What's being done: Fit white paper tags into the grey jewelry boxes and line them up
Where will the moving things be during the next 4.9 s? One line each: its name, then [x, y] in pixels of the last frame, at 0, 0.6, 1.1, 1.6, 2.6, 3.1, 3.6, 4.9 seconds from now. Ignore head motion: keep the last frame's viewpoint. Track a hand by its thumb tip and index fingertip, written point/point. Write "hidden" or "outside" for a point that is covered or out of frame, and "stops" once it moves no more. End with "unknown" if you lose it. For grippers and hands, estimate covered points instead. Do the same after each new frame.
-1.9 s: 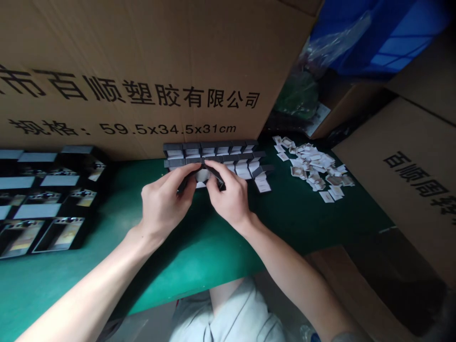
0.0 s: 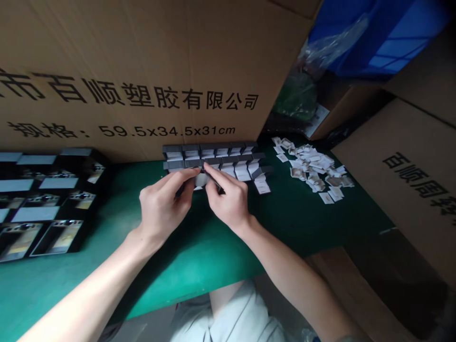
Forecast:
grey hinged jewelry box: [202, 179] [200, 180] [200, 180] [200, 180] [203, 183] [192, 174] [179, 168] [192, 177]
white slotted box insert: hidden hidden hidden hidden hidden hidden [297, 172] [280, 204]
left hand: [188, 179]/[198, 174] [189, 180]/[200, 174] [186, 181]/[200, 174] [190, 181]/[202, 169] [206, 178]/[203, 161] [201, 173]/[196, 164] [190, 165]/[185, 155] [201, 173]/[198, 164]
right hand: [213, 178]/[198, 166] [213, 178]/[198, 164] [213, 179]/[198, 166] [215, 179]/[200, 164] [212, 174]/[204, 157] [307, 188]/[295, 181] [296, 177]/[291, 176] [277, 210]/[277, 198]

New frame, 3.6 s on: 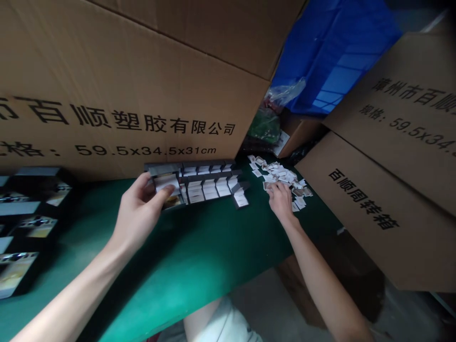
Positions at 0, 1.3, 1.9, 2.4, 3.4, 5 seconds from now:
grey hinged jewelry box: [166, 187] [178, 195] [187, 206] [157, 193] [173, 196] hidden
white slotted box insert: [271, 187] [258, 216] [226, 241] [163, 212] [195, 197] [178, 207]
left hand: [177, 184]/[171, 175] [188, 191]/[184, 183] [197, 202]/[194, 193] [162, 188]/[164, 180] [161, 197]/[175, 179] unknown
right hand: [270, 191]/[266, 190] [256, 222]/[256, 211] [227, 247]/[226, 231] [165, 217]/[164, 210] [195, 204]/[196, 193] [181, 214]/[171, 209]

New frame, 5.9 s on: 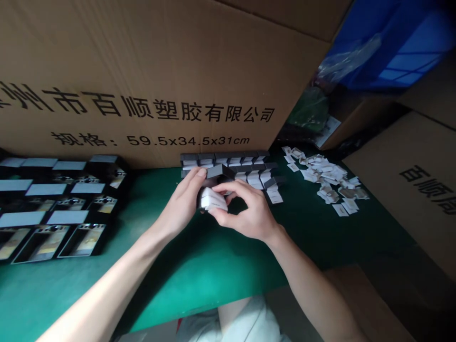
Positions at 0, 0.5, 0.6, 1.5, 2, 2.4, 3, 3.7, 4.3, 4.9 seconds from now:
grey hinged jewelry box: [211, 184] [210, 184] [209, 183] [214, 176] [220, 175] [221, 177] [225, 179] [217, 171] [209, 167] [205, 173]
white slotted box insert: [213, 199] [212, 196] [211, 196] [214, 191] hidden hidden hidden hidden [215, 177] [203, 182]
left hand: [208, 168]/[214, 183] [204, 167]/[214, 173] [205, 167]/[213, 176] [202, 176]/[206, 159] [218, 188]/[213, 157] [220, 189]/[217, 160] [221, 191]/[219, 163] [216, 181]/[210, 155] [206, 171]/[197, 152] [216, 193]/[199, 150]
right hand: [214, 209]/[212, 194] [215, 204]/[206, 196] [213, 205]/[204, 197] [221, 187]/[224, 181] [216, 196]/[220, 177] [215, 195]/[221, 177] [219, 196]/[225, 173] [225, 183]/[221, 172] [227, 183]/[224, 173] [225, 186]/[221, 180]

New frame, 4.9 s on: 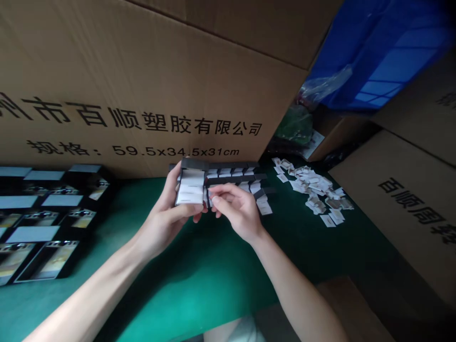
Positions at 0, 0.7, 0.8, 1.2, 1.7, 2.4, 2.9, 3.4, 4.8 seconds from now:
grey hinged jewelry box: [192, 185] [192, 185] [193, 185] [199, 188] [197, 187] [184, 185] [185, 185] [182, 184] [193, 197]
white slotted box insert: [190, 195] [189, 193] [191, 194] [195, 198] [196, 197] [187, 195] [188, 194] [184, 196] [192, 206]
left hand: [202, 206]/[187, 162] [204, 200]/[192, 170] [205, 197]/[189, 171] [206, 196]/[192, 173] [209, 196]/[201, 176] [199, 185]/[189, 171] [202, 190]/[188, 167] [195, 185]/[188, 177] [205, 195]/[199, 190]
right hand: [212, 199]/[208, 193] [209, 211]/[201, 210] [209, 213]/[201, 211] [212, 211]/[204, 211] [222, 199]/[217, 200] [209, 207]/[205, 209] [210, 208]/[206, 211] [209, 207]/[203, 209] [278, 180]/[282, 172]

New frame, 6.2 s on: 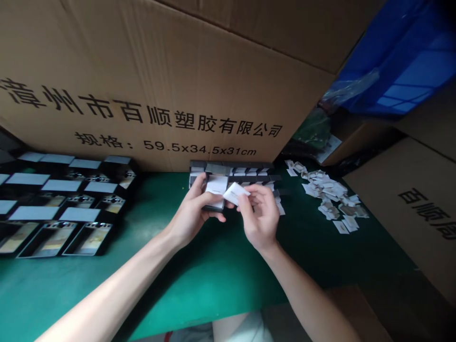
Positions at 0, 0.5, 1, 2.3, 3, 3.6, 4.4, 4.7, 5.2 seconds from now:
grey hinged jewelry box: [214, 190] [225, 188] [227, 189] [236, 206] [237, 205] [241, 206] [263, 208] stops
white slotted box insert: [214, 199] [223, 197] [225, 200] [233, 214] [235, 214] [239, 216] [262, 214] [266, 214] [265, 213]
white paper tag: [236, 194] [235, 184] [230, 187] [237, 201] [237, 200] [239, 202] [261, 207] stops
left hand: [225, 196]/[222, 179] [232, 204]/[222, 169] [235, 206]/[225, 166] [243, 219]/[235, 181] [245, 219]/[235, 182] [244, 228]/[235, 189] [247, 223]/[245, 215] [248, 228]/[245, 228] [247, 230]/[244, 232]
right hand: [243, 197]/[244, 192] [246, 197]/[246, 192] [240, 199]/[236, 194] [243, 192]/[241, 179] [246, 192]/[239, 178] [248, 191]/[241, 180] [274, 200]/[266, 192] [276, 197]/[266, 191] [277, 204]/[275, 188]

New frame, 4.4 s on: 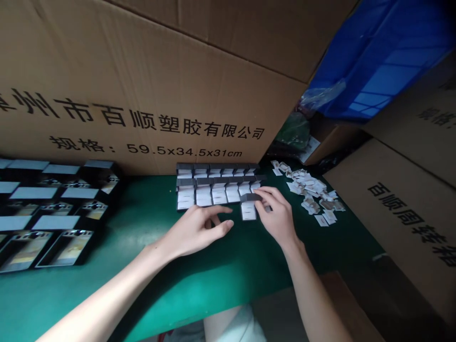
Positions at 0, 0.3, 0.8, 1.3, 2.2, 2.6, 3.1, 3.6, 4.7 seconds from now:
grey hinged jewelry box: hidden hidden hidden hidden hidden outside outside outside [227, 244]
left hand: [233, 222]/[232, 215] [234, 227]/[232, 228] [233, 229]/[231, 231] [233, 228]/[231, 232] [228, 229]/[210, 245] [131, 290]/[107, 333] unknown
right hand: [259, 199]/[252, 192] [261, 196]/[253, 191] [262, 203]/[260, 188] [251, 217]/[254, 207] [268, 211]/[264, 208] [280, 214]/[273, 209] [277, 214]/[271, 211] [280, 215]/[272, 212] [289, 213]/[280, 209]

